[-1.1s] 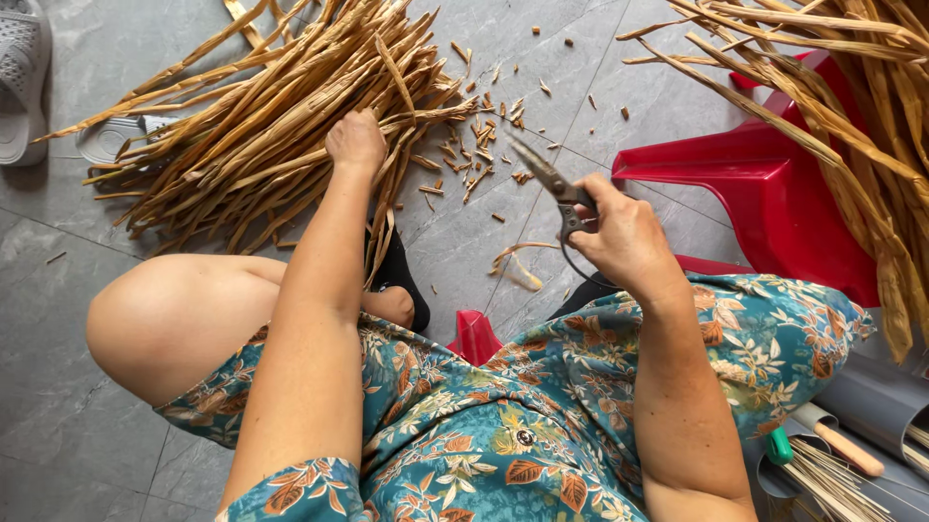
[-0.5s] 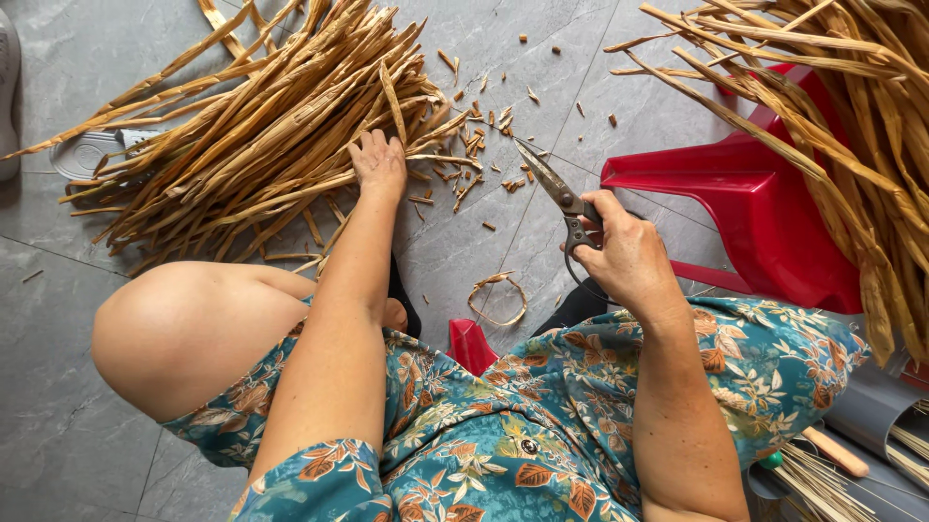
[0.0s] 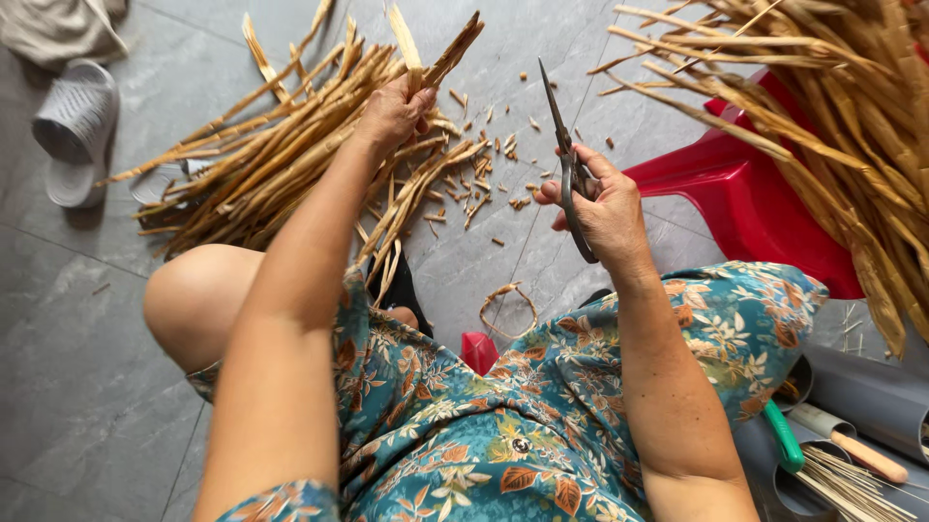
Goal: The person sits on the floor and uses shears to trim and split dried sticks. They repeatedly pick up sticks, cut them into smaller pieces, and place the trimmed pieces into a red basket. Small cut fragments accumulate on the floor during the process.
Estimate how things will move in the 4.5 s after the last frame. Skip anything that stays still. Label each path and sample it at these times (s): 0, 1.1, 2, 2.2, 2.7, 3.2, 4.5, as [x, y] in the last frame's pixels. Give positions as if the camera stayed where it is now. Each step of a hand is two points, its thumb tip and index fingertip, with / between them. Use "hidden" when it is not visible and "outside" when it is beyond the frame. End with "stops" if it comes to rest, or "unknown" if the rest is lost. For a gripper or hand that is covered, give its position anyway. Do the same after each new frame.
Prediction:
dark metal shears: [568, 157] [579, 153] [630, 124] [625, 122] [603, 122] [611, 135] [545, 146]
small bunch of dried stalks: [412, 99] [451, 125] [523, 174] [526, 180] [511, 185] [498, 174] [473, 152]
left hand: [436, 91]/[436, 90] [477, 136]/[483, 133] [507, 205]/[527, 169] [505, 221]/[526, 182] [515, 172]/[538, 182] [517, 169]/[523, 173] [483, 115]/[500, 105]
right hand: [546, 186]/[558, 150] [540, 187]/[566, 147] [575, 146]/[592, 122] [569, 150]/[588, 119] [548, 162]/[559, 126] [550, 154]/[570, 122] [506, 189]/[550, 139]

